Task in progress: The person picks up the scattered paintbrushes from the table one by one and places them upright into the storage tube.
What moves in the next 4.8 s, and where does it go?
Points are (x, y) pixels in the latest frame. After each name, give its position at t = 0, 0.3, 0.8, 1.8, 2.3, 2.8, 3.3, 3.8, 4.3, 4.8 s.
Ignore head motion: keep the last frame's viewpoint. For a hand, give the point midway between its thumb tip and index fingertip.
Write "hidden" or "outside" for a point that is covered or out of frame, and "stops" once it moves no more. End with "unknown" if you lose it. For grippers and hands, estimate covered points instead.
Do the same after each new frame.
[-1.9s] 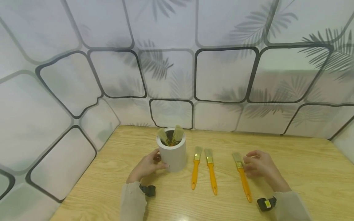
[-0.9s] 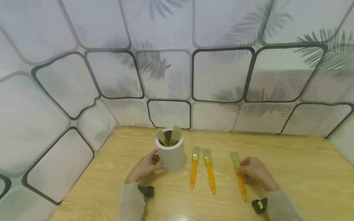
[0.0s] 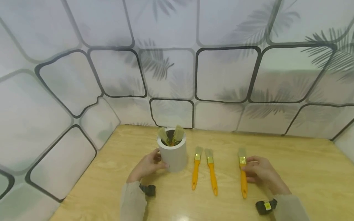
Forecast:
orange-handled paintbrush: (243, 173) (241, 170) (241, 162) (233, 148) (226, 142) (215, 137) (208, 134) (196, 131) (193, 128) (186, 130)
right hand: (243, 166) (242, 162) (242, 154) (239, 142) (233, 139) (222, 134) (214, 132) (204, 129) (198, 125) (190, 129)

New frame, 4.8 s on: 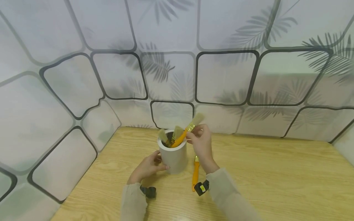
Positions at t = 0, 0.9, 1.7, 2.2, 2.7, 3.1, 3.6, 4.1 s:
orange-handled paintbrush: (186, 132) (176, 140) stops
right hand: (191, 131) (198, 137) (217, 144) (221, 151) (217, 160) (213, 165) (212, 169) (213, 168)

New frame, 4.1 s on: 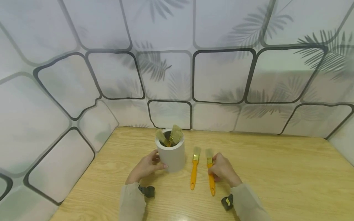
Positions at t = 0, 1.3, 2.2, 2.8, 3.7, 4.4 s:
orange-handled paintbrush: (211, 172) (212, 156) (207, 139) (200, 132) (189, 128) (180, 135)
right hand: (211, 167) (214, 149) (210, 137) (203, 132) (191, 128) (183, 134)

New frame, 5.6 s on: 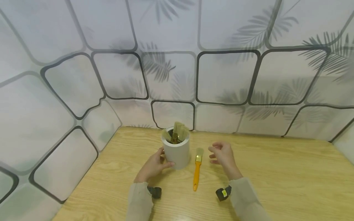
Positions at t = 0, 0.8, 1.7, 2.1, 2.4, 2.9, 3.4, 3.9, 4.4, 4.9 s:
orange-handled paintbrush: (197, 169) (197, 169) (197, 169) (195, 169) (197, 171) (199, 166) (201, 160) (203, 152) (205, 143) (205, 136)
right hand: (210, 146) (201, 159) (197, 164) (196, 167) (197, 168) (200, 161) (202, 154) (206, 147) (210, 138) (211, 133)

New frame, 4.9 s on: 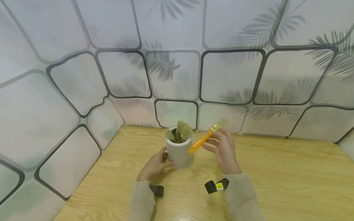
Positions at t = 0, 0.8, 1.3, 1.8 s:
orange-handled paintbrush: (209, 135) (202, 129) (189, 131) (182, 139)
right hand: (215, 132) (206, 128) (191, 134) (194, 135)

